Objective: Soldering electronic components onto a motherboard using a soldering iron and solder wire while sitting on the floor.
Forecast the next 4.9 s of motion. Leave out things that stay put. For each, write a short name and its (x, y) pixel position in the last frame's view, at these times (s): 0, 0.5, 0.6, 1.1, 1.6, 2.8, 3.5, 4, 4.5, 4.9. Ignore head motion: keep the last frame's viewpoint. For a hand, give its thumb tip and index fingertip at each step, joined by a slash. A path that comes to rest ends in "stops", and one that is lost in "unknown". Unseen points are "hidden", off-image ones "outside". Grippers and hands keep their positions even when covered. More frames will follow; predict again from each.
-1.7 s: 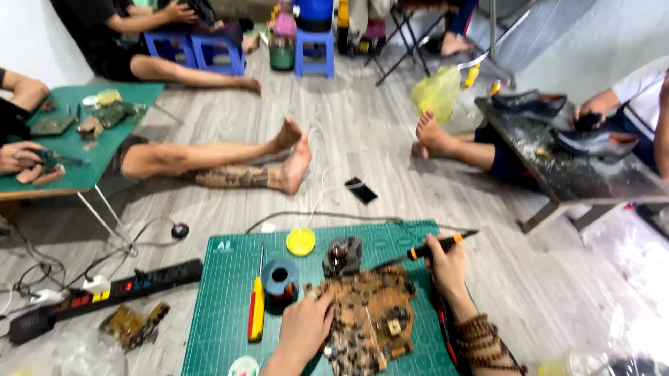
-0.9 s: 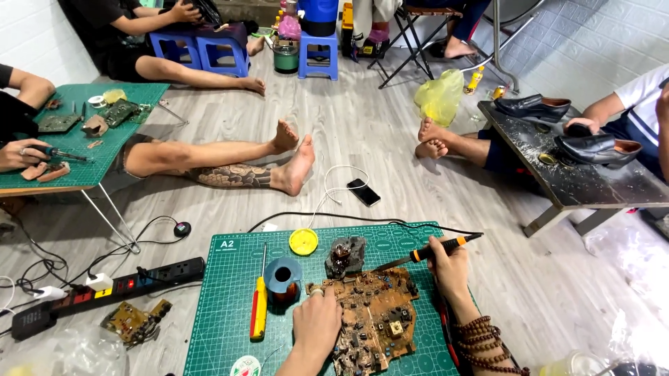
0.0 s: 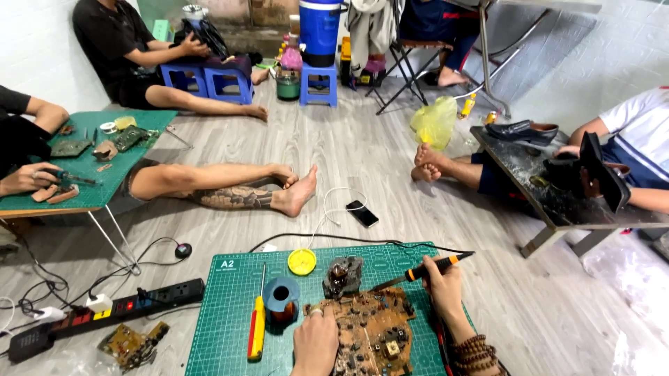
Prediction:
left hand: (325, 322)/(325, 314) (333, 319)/(325, 313) (332, 322)/(326, 314) (339, 321)/(330, 314) (341, 318)/(333, 312) (334, 319)/(330, 308) stops

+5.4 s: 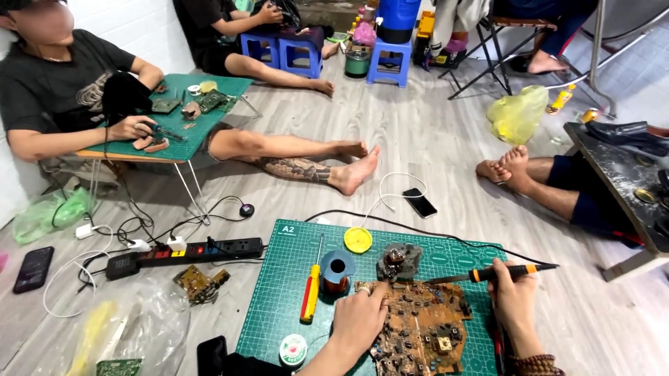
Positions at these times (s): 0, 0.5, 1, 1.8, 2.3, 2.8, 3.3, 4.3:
black and orange soldering iron: (488, 274) (489, 275) (489, 273) (491, 274) (489, 279) (494, 270) (496, 275) (509, 267)
left hand: (385, 302)/(383, 282) (399, 304)/(406, 278) (393, 307)/(383, 310) (384, 305)/(375, 304) (384, 305)/(375, 302) (388, 309)/(381, 294) (388, 313)/(375, 302) (386, 304)/(372, 299)
right hand: (498, 260)/(489, 271) (499, 261)/(489, 270) (499, 261)/(489, 272) (499, 262)/(492, 272) (500, 263)/(492, 273) (505, 262)/(499, 274) (508, 260)/(502, 273) (519, 252)/(515, 264)

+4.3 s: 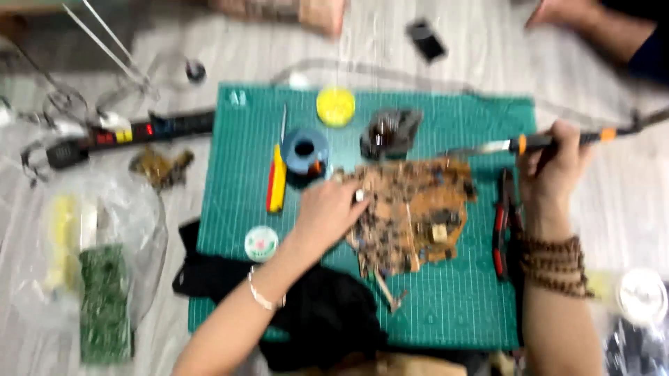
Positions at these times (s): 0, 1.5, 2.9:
black and orange soldering iron: (538, 142) (572, 133) (577, 142)
large brown circuit board: (408, 214) (415, 200) (412, 222)
left hand: (366, 197)/(350, 192) (446, 236)/(439, 218) (365, 209)/(374, 202)
right hand: (561, 119)/(550, 137) (603, 119)/(582, 137) (607, 128)/(592, 143)

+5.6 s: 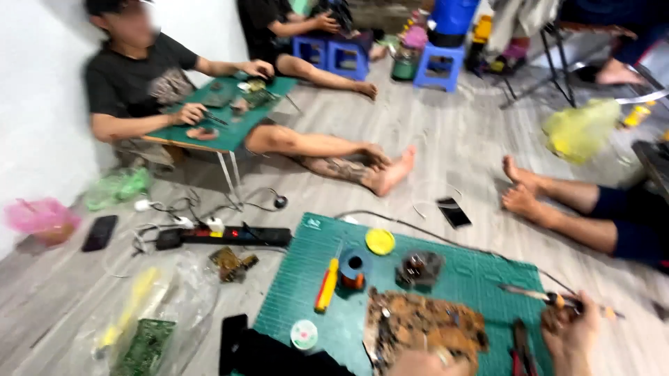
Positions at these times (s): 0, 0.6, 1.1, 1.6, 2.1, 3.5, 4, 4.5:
black and orange soldering iron: (559, 301) (530, 291) stops
right hand: (582, 286)/(569, 294) (541, 279)/(535, 287) (532, 282)/(526, 289) stops

